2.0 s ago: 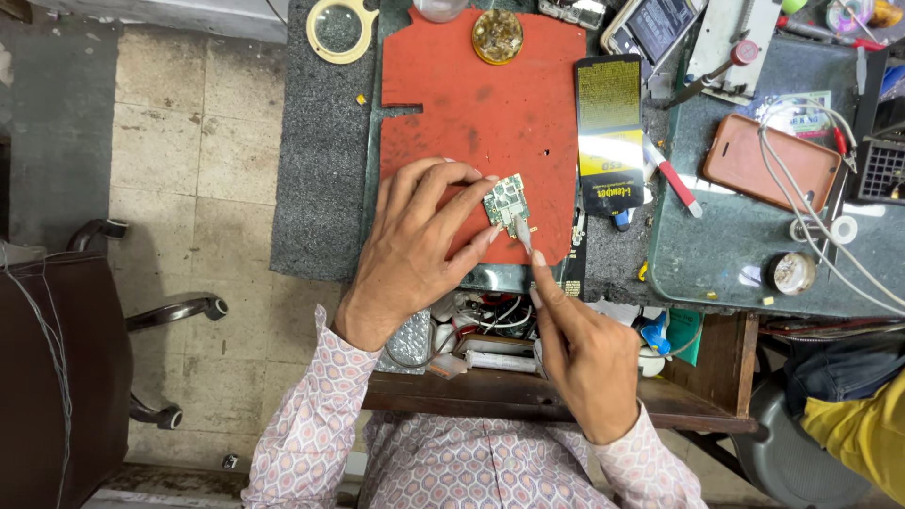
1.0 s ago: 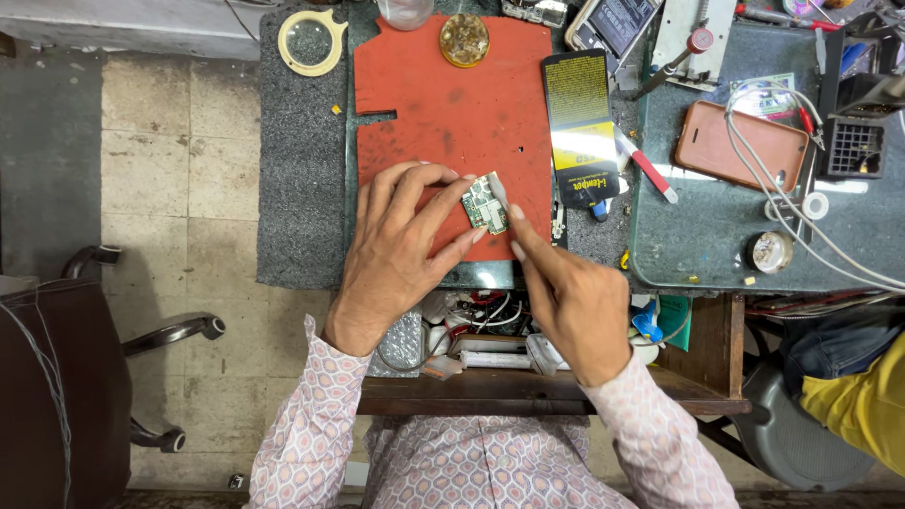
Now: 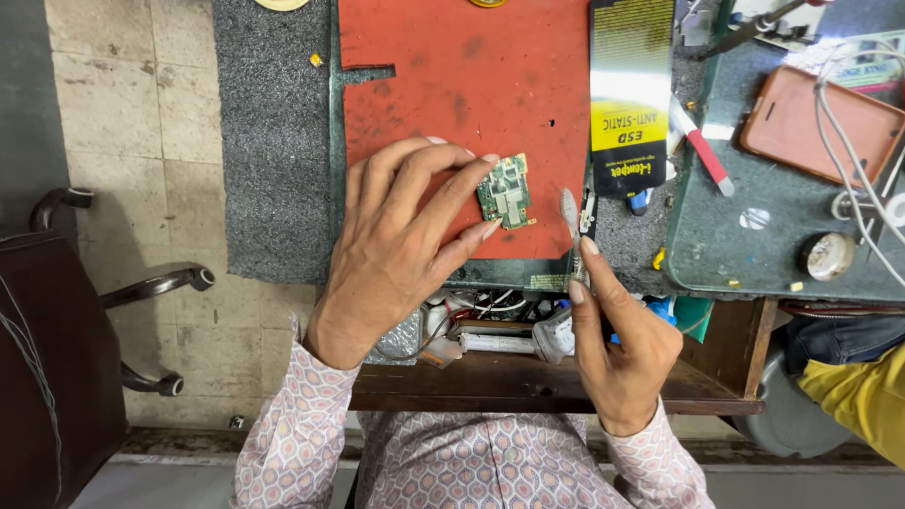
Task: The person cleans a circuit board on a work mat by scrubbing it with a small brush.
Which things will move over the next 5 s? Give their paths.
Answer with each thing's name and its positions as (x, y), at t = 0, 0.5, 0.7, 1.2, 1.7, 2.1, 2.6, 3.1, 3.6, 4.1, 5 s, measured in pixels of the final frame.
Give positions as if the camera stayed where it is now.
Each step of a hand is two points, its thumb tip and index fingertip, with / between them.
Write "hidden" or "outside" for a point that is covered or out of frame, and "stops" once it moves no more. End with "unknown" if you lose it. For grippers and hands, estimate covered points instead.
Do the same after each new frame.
small grey toothbrush: (573, 226) (571, 223) (574, 224) (553, 207) (515, 187) (514, 192) (511, 208) (513, 214) (511, 192) (510, 177) (511, 184)
right hand: (575, 282)/(589, 241) (574, 279)/(594, 235) (575, 278)/(594, 236) (570, 256)/(578, 206) (531, 262)/(524, 207) (527, 266)/(524, 210) (524, 276)/(521, 219) (525, 284)/(522, 225) (525, 268)/(521, 209) (524, 257)/(524, 201) (520, 263)/(520, 202)

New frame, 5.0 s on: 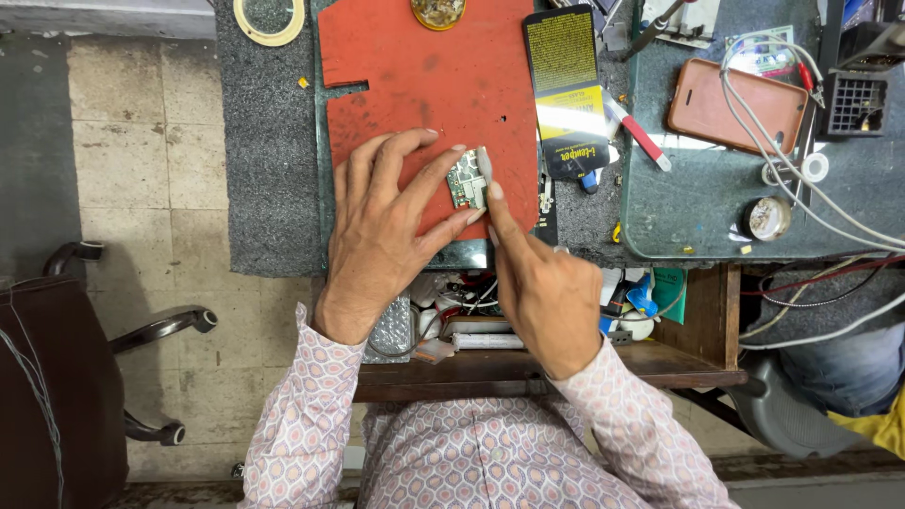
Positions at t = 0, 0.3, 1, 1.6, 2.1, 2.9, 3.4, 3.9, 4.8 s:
small grey toothbrush: (486, 168) (489, 174) (491, 192) (480, 156) (479, 160) (480, 160) (483, 180) (488, 192) (489, 198)
left hand: (472, 217)/(456, 150) (474, 218)/(455, 151) (472, 217)/(454, 150) (469, 216)/(453, 148) (465, 210)/(451, 150) (467, 211)/(451, 151) (465, 211)/(444, 154) stops
right hand: (501, 247)/(495, 185) (509, 255)/(503, 194) (506, 265)/(500, 205) (497, 240)/(493, 181) (496, 235)/(493, 178) (491, 238)/(490, 179) (498, 254)/(491, 196) (501, 267)/(496, 205) (503, 266)/(496, 208)

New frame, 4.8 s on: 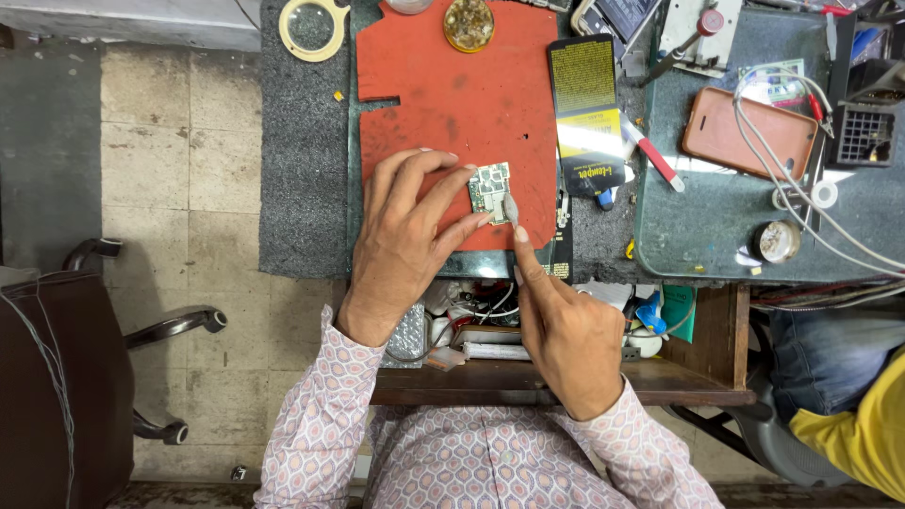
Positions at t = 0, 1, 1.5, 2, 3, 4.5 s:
small grey toothbrush: (512, 211) (510, 200) (504, 179) (500, 173) (504, 198) (509, 205)
right hand: (522, 276)/(518, 220) (521, 273)/(519, 214) (516, 256)/(513, 197) (509, 250)/(510, 195) (513, 269)/(510, 212) (520, 280)/(518, 223)

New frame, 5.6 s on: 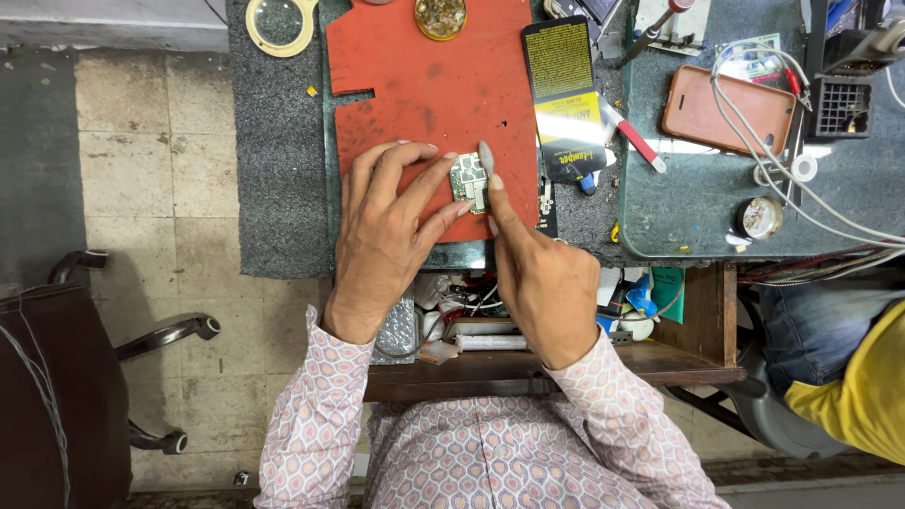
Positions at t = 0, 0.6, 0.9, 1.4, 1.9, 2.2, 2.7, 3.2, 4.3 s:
small grey toothbrush: (488, 160) (491, 188) (487, 163) (486, 160) (489, 159) (495, 192) (490, 186) (481, 167) (490, 170)
right hand: (499, 237)/(496, 180) (503, 262)/(500, 202) (498, 244)/(494, 185) (495, 234)/(496, 179) (499, 236)/(499, 178) (508, 271)/(504, 210) (504, 262)/(499, 204) (493, 242)/(489, 186) (502, 243)/(499, 187)

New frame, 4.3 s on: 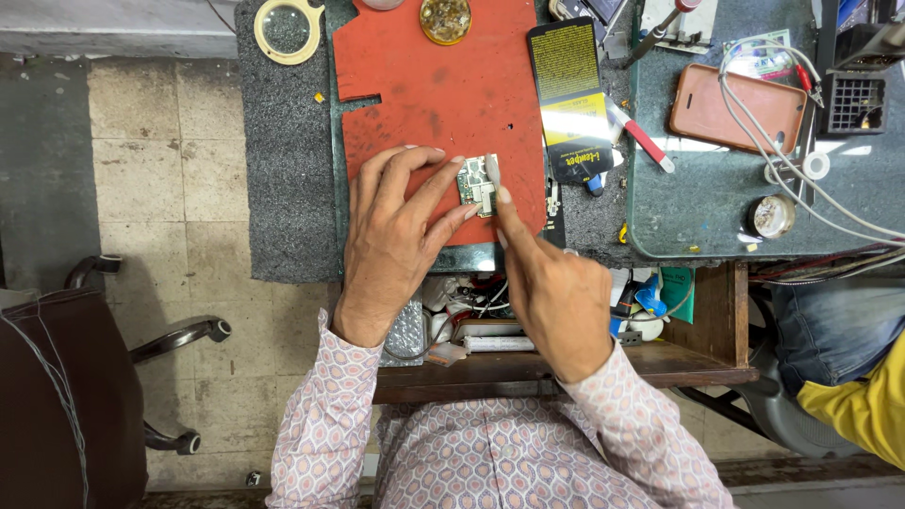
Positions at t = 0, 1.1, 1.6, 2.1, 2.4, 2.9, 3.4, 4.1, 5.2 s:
small grey toothbrush: (493, 173) (498, 185) (500, 192) (499, 188) (497, 198) (498, 206) (498, 200) (497, 177) (491, 157)
right hand: (506, 245)/(503, 190) (512, 260)/(507, 199) (513, 268)/(508, 210) (509, 266)/(508, 205) (506, 273)/(507, 212) (507, 278)/(507, 217) (509, 275)/(506, 214) (507, 255)/(503, 196) (504, 237)/(502, 178)

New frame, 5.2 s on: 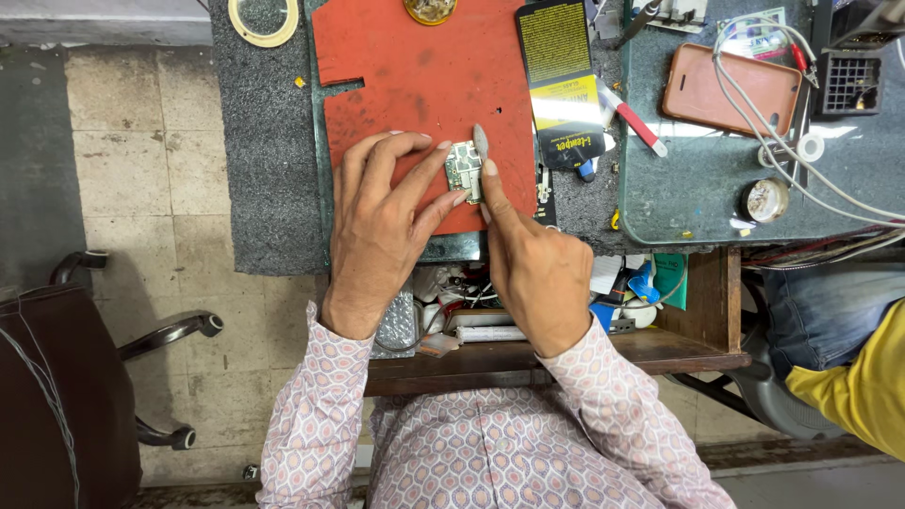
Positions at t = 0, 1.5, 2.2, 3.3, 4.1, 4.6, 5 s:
small grey toothbrush: (482, 144) (483, 146) (489, 185) (487, 176) (491, 187) (487, 172) (490, 182)
right hand: (496, 227)/(493, 166) (495, 228)/(492, 166) (502, 250)/(503, 199) (500, 254)/(496, 191) (502, 263)/(496, 201) (500, 247)/(496, 185) (501, 257)/(498, 199)

